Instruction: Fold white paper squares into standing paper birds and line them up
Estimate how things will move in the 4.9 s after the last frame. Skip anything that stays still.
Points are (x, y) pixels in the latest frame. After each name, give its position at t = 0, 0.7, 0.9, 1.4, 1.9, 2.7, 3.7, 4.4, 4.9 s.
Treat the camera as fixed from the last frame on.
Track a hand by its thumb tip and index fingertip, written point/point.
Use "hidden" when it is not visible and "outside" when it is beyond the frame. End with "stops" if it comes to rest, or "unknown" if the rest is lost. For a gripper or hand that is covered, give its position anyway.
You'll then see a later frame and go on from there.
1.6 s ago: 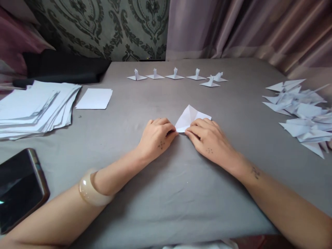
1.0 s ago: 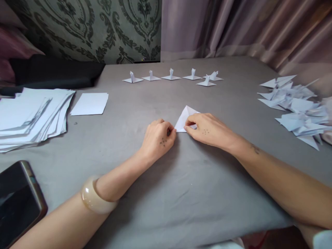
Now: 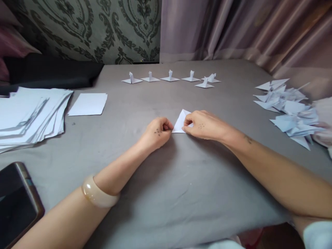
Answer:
partly folded white paper: (183, 122) (188, 122) (188, 121) (189, 122) (188, 121) (186, 121) (187, 121) (186, 120) (184, 120)
left hand: (166, 132)/(172, 130) (175, 137)/(185, 138) (176, 137)/(186, 136) (178, 138)/(188, 134) (177, 139)/(188, 134) (176, 140)/(187, 134) (178, 132)/(179, 131) (175, 132)/(178, 133) (166, 134)/(174, 135)
right hand: (186, 128)/(187, 130) (194, 132)/(191, 131) (201, 130)/(197, 132) (202, 127)/(197, 119) (196, 136)/(188, 133) (199, 139)/(187, 134) (200, 138)/(187, 137) (190, 141)/(183, 138) (184, 143)/(179, 137)

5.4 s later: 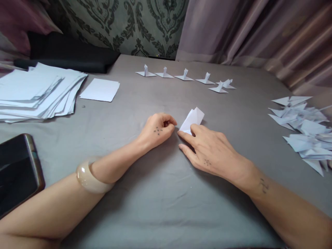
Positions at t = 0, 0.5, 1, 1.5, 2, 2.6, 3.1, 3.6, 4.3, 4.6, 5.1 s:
partly folded white paper: (191, 121) (194, 121) (195, 122) (197, 124) (196, 126) (193, 131) (191, 130) (190, 128) (187, 123) stops
left hand: (170, 126)/(177, 127) (178, 136)/(186, 138) (179, 135)/(188, 136) (179, 134)/(192, 132) (180, 136)/(193, 133) (189, 140)/(192, 137) (188, 139)/(189, 137) (192, 138)/(185, 140) (189, 132)/(184, 136) (188, 133)/(183, 135) (188, 132)/(183, 133)
right hand: (183, 145)/(183, 140) (193, 147)/(188, 138) (206, 144)/(198, 144) (205, 140)/(211, 118) (209, 132)/(203, 129) (215, 133)/(204, 128) (206, 143)/(195, 141) (198, 142)/(196, 139) (201, 136)/(199, 141) stops

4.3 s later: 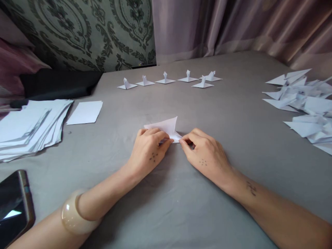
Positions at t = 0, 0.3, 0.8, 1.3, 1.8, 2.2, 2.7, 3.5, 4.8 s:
left hand: (171, 139)/(168, 143) (171, 139)/(167, 142) (170, 139)/(166, 141) (170, 139)/(169, 141) (169, 138)/(167, 141) (170, 138)/(167, 141) (170, 139)/(168, 141) (167, 141)/(167, 141) (158, 142)/(165, 141)
right hand: (184, 140)/(184, 145) (184, 141)/(185, 145) (184, 141)/(184, 145) (185, 142)/(182, 142) (185, 140)/(185, 144) (185, 141)/(186, 144) (193, 140)/(192, 141) (196, 148)/(187, 149) (182, 142)/(176, 142)

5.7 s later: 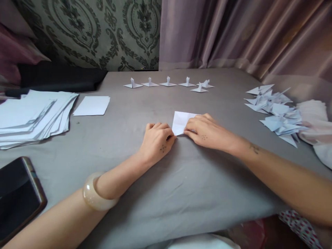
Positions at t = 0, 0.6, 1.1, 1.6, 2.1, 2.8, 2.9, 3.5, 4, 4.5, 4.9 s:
left hand: (175, 136)/(172, 140) (172, 133)/(172, 138) (172, 133)/(171, 136) (169, 133)/(175, 134) (173, 142)/(174, 144) (182, 141)/(181, 137) (182, 141)/(181, 137) (182, 141)/(182, 133) (184, 146)/(183, 134) (183, 145)/(184, 133) (180, 141)/(182, 135)
right hand: (186, 130)/(189, 137) (190, 127)/(191, 132) (189, 127)/(189, 131) stops

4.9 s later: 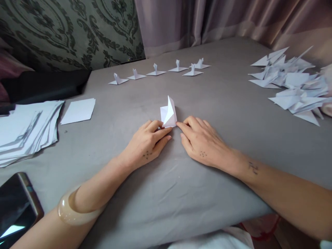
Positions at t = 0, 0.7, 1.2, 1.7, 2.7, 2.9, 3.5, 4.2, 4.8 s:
left hand: (169, 137)/(173, 130) (165, 127)/(162, 128) (164, 127)/(163, 128) (163, 129)/(163, 127) (164, 129)/(161, 137) (164, 129)/(160, 137) (163, 129)/(159, 137) (159, 127)/(155, 134) (153, 123)/(161, 123)
right hand: (183, 134)/(177, 128) (182, 134)/(175, 132) (178, 138)/(172, 132) (177, 139)/(171, 132) (179, 135)/(172, 129) (178, 137)/(172, 128) (179, 142)/(171, 129) (175, 143)/(167, 130) (177, 135)/(169, 125)

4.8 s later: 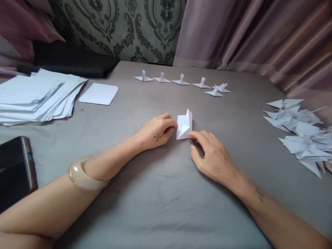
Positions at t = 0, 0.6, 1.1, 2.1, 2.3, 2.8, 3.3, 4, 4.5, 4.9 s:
left hand: (172, 128)/(177, 130) (172, 132)/(185, 132) (182, 141)/(184, 141) (184, 142)/(178, 145) (180, 144)/(178, 147) (183, 140)/(180, 145) (183, 137)/(180, 140) (183, 136)/(179, 140) (181, 136)/(178, 139) (180, 136)/(178, 135)
right hand: (193, 147)/(187, 135) (202, 129)/(204, 118) (202, 143)/(190, 141) (195, 144)/(193, 147) (195, 146)/(193, 148) (196, 145)/(193, 148) (195, 141)/(195, 147) (194, 142)/(197, 148) (204, 142)/(200, 141) (190, 153)/(185, 149)

